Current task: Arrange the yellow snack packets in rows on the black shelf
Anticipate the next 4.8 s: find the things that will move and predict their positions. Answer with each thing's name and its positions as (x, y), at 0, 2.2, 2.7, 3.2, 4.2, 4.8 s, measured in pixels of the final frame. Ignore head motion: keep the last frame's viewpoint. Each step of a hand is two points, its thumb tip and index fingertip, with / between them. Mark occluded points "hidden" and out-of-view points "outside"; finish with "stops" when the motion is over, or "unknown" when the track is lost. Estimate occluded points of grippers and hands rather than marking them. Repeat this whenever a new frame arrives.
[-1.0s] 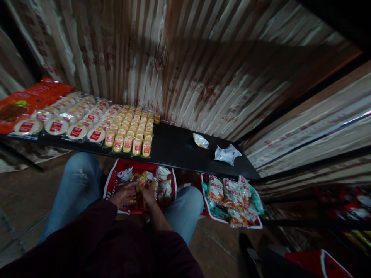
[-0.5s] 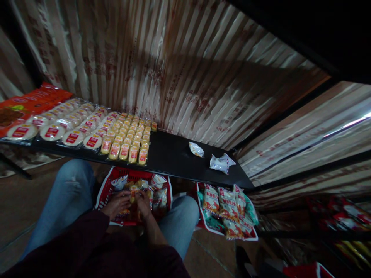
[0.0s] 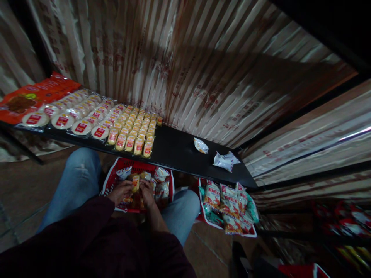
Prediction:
yellow snack packet with red label: (136, 183) (142, 180) (145, 180) (154, 175) (170, 156) (169, 147)
left hand: (135, 187)/(131, 185) (136, 191)/(141, 181) (141, 192)/(143, 183) (149, 184)/(150, 179) (164, 162)/(167, 157) (168, 155)/(168, 150)
right hand: (140, 183)/(140, 181) (143, 186)/(143, 180) (145, 186)/(144, 181) (154, 182)/(156, 176) (170, 160)/(172, 156) (169, 152)/(171, 148)

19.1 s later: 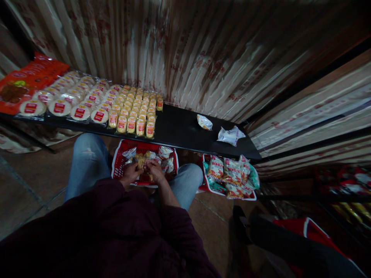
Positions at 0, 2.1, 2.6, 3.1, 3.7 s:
yellow snack packet with red label: (141, 162) (147, 165) (153, 161) (161, 153) (167, 138)
left hand: (143, 170)/(143, 168) (146, 169)/(145, 166) (154, 166)/(152, 161) (160, 158)/(157, 156) (162, 144)/(165, 142)

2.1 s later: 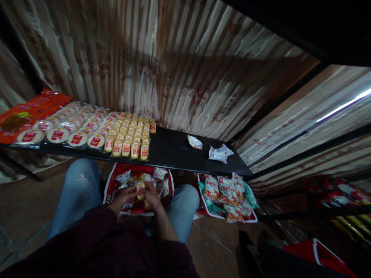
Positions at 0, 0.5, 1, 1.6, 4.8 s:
yellow snack packet with red label: (140, 189) (147, 184) (155, 174) (160, 159) hidden
left hand: (139, 193)/(138, 190) (148, 189)/(146, 183) (153, 180)/(150, 178) (156, 165)/(158, 163) unknown

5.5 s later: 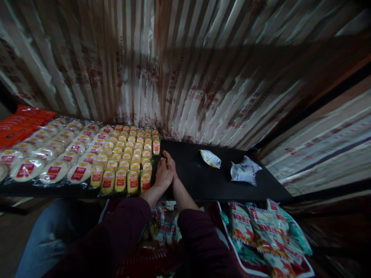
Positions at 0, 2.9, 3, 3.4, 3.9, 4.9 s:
yellow snack packet with red label: hidden (135, 235) (137, 234) (141, 224) (139, 232) (131, 235)
left hand: (169, 165)/(166, 159) (139, 241)/(138, 238) (137, 239)/(138, 237) (137, 238)/(136, 231) (131, 236)/(131, 229) (122, 225)/(122, 228)

